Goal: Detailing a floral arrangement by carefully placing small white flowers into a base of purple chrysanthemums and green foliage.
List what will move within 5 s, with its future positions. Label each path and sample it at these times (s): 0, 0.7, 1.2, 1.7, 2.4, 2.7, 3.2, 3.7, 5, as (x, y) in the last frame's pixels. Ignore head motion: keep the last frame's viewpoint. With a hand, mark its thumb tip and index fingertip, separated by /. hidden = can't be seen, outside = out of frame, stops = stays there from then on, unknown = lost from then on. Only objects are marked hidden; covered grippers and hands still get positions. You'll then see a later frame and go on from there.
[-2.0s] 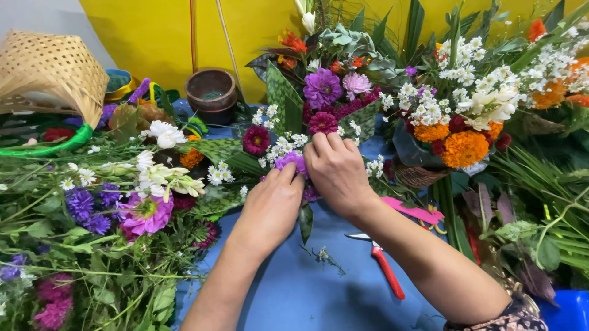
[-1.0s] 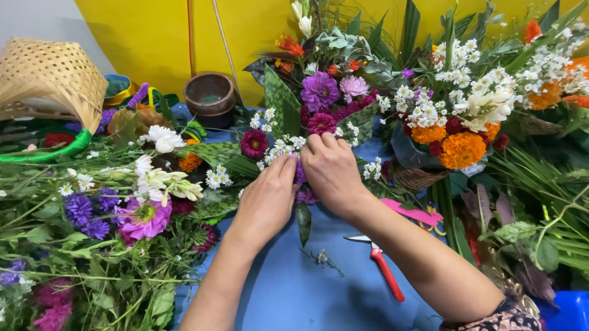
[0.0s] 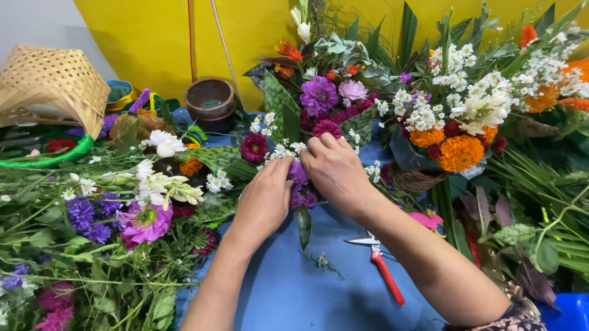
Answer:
left hand: (289, 183)/(294, 158) (289, 185)/(295, 169) (285, 181)/(298, 170) (285, 178)/(293, 154) (288, 195)/(297, 179) (289, 203)/(296, 181) (290, 207)/(293, 178) (292, 209)/(293, 175) (293, 208)/(292, 173)
right hand: (311, 157)/(311, 160) (311, 160)/(312, 163) (311, 167)/(312, 169) (327, 153)/(318, 157) (300, 134)/(302, 141) (299, 136)/(303, 137) (299, 142)/(299, 142) (303, 135)/(302, 137) (306, 145)/(302, 138)

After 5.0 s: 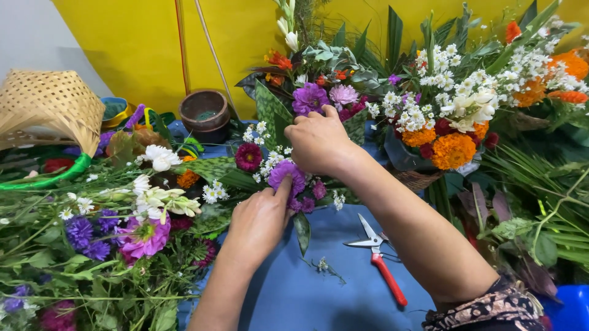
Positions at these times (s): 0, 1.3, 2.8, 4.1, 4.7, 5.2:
small white flower sprig: (323, 267) (323, 267) (323, 267) (294, 157) (288, 161) (287, 161)
left hand: (290, 213)/(288, 178) (290, 213)/(287, 177) (284, 174)/(278, 141) (283, 178)/(282, 145) (286, 176)/(285, 144) (287, 176)/(280, 142)
right hand: (301, 149)/(297, 142) (297, 150)/(295, 145) (298, 161)/(307, 163) (299, 124)/(302, 124) (289, 140)/(288, 143) (294, 145)/(292, 147)

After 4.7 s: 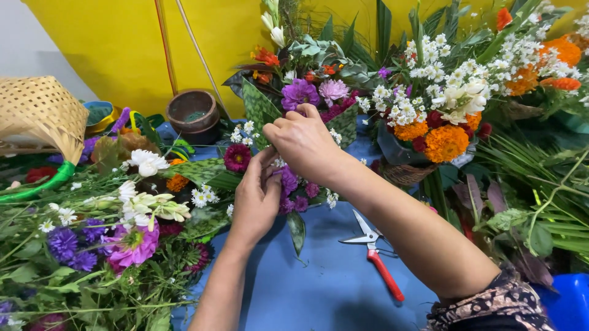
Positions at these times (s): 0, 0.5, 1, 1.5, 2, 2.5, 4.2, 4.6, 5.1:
left hand: (277, 177)/(274, 144) (278, 177)/(269, 142) (276, 177)/(267, 140) (277, 180)/(281, 169) (285, 192)/(281, 183) (288, 193)/(283, 181) unknown
right hand: (279, 140)/(278, 142) (284, 144)/(282, 147) (284, 150)/(284, 152) (286, 144)/(286, 147) (282, 148)/(284, 148) (289, 147)/(291, 143) (401, 182)/(397, 173) (417, 184)/(411, 173) (428, 183)/(423, 170)

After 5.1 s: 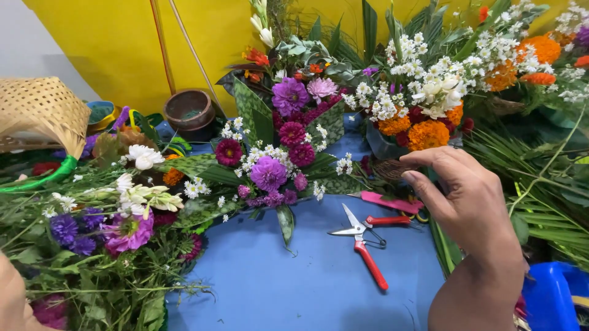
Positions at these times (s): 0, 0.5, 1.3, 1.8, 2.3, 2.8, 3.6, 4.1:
leafy stem with white daisies: (62, 205) (62, 205) (21, 199) (56, 207) (56, 207) (67, 185) (57, 191) (57, 191)
right hand: (409, 174)/(404, 162) (408, 180)/(403, 169) (402, 188)/(398, 175) (397, 191)/(392, 177) (384, 198)/(378, 181) (376, 200)/(369, 184) (380, 195)/(373, 177) (372, 201)/(365, 183)

